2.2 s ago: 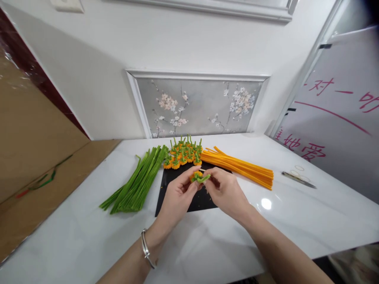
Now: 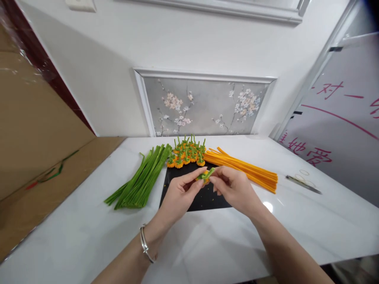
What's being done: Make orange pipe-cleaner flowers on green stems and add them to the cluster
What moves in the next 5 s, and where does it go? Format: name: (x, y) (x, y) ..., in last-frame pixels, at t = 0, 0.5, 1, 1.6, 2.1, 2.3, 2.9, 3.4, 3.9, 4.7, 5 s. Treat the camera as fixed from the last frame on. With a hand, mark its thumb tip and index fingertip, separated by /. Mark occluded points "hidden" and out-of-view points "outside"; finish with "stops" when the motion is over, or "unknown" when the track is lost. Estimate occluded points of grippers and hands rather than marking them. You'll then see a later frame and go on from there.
orange pipe-cleaner flower with green stem: (204, 177) (207, 180) (205, 178) (205, 178) (206, 180) (204, 178) (205, 169) (197, 180) (181, 175) (192, 176) (196, 179)
left hand: (205, 182)/(207, 168) (204, 184)/(213, 174) (204, 182)/(206, 166) (203, 182)/(205, 166) (204, 185)/(208, 173) (201, 181)/(206, 172) (201, 178)/(203, 169) (209, 185)/(206, 172) (193, 174)/(194, 175) (199, 182)/(202, 181) (202, 181)/(203, 188)
right hand: (213, 177)/(210, 179) (217, 183)/(214, 188) (217, 176)/(215, 178) (214, 180)/(207, 177) (214, 182)/(207, 182) (216, 176)/(211, 177) (203, 180)/(203, 186) (206, 183)/(198, 181) (200, 185)/(197, 189) (198, 191)/(202, 199) (201, 182)/(203, 186)

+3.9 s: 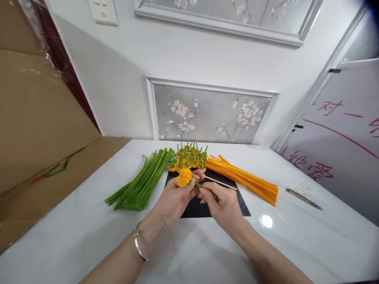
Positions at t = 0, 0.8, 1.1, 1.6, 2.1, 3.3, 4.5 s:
orange pipe-cleaner flower with green stem: (185, 178) (196, 180) (199, 184) (205, 190) (210, 185) stops
left hand: (197, 179)/(197, 180) (202, 187)/(205, 186) (205, 186)/(205, 193) (205, 189)/(208, 196) (208, 187)/(208, 187) (206, 190)/(207, 184) (207, 190)/(209, 185)
right hand: (203, 190)/(199, 194) (201, 196)/(203, 204) (203, 187)/(204, 192) (205, 198)/(203, 178) (209, 190)/(209, 178) (214, 190)/(210, 185) (215, 187)/(213, 182)

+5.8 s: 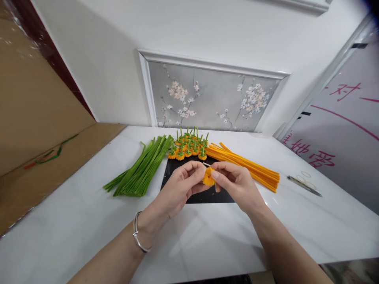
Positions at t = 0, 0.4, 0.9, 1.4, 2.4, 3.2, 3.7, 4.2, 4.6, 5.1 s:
orange pipe-cleaner flower with green stem: (208, 177) (208, 177) (205, 172) (207, 172) (204, 170) (208, 173) stops

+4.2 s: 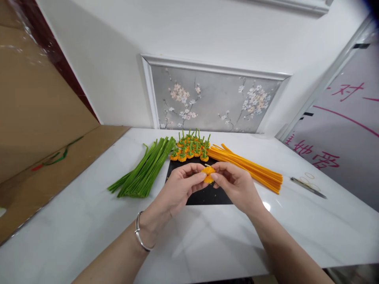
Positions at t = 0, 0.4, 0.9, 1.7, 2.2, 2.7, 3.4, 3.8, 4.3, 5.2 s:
left hand: (209, 173)/(208, 172) (211, 175)/(211, 173) (209, 174)/(209, 172) (212, 176)/(207, 173) (213, 174)/(210, 174) (210, 171)/(210, 169) (211, 173)/(208, 170) (214, 175)/(212, 174) (215, 179)/(215, 179) (203, 167)/(207, 170)

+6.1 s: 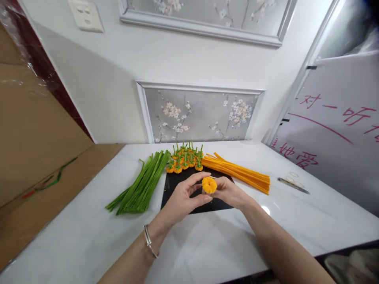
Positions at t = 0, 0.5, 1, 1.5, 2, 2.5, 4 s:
orange pipe-cleaner flower with green stem: (209, 185) (208, 187) (203, 170) (188, 170) (194, 165) (195, 162) hidden
left hand: (211, 197)/(212, 176) (211, 195)/(211, 177) (205, 188)/(197, 171) (202, 188)/(203, 184) (203, 191)/(205, 189) (202, 191)/(206, 189) (196, 164)/(197, 161)
right hand: (205, 195)/(207, 199) (200, 199)/(200, 202) (203, 184)/(205, 190) (201, 174)/(201, 178) (194, 163)/(195, 164) (193, 165)/(192, 165) (217, 163)/(214, 165)

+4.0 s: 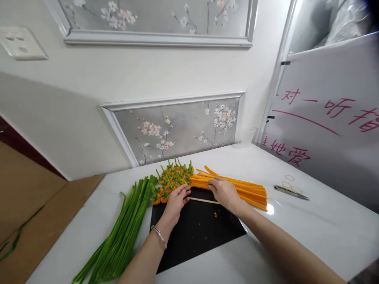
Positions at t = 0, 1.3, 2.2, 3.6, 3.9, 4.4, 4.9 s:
orange pipe cleaner: hidden (226, 202) (248, 203) (248, 192) (242, 179) (200, 264) (175, 264)
orange pipe cleaner: hidden hidden hidden hidden (239, 168) (232, 232) (230, 219)
left hand: (187, 189)/(188, 185) (186, 204)/(185, 198) (189, 214)/(191, 213) (186, 215)/(191, 215) (185, 215)/(189, 212) (176, 211)/(181, 210) (183, 208)/(185, 208)
right hand: (210, 184)/(208, 186) (199, 195)/(195, 197) (213, 189)/(212, 188) (216, 180)/(214, 179) (218, 180)/(210, 178) (192, 233)/(188, 227) (190, 207)/(184, 211)

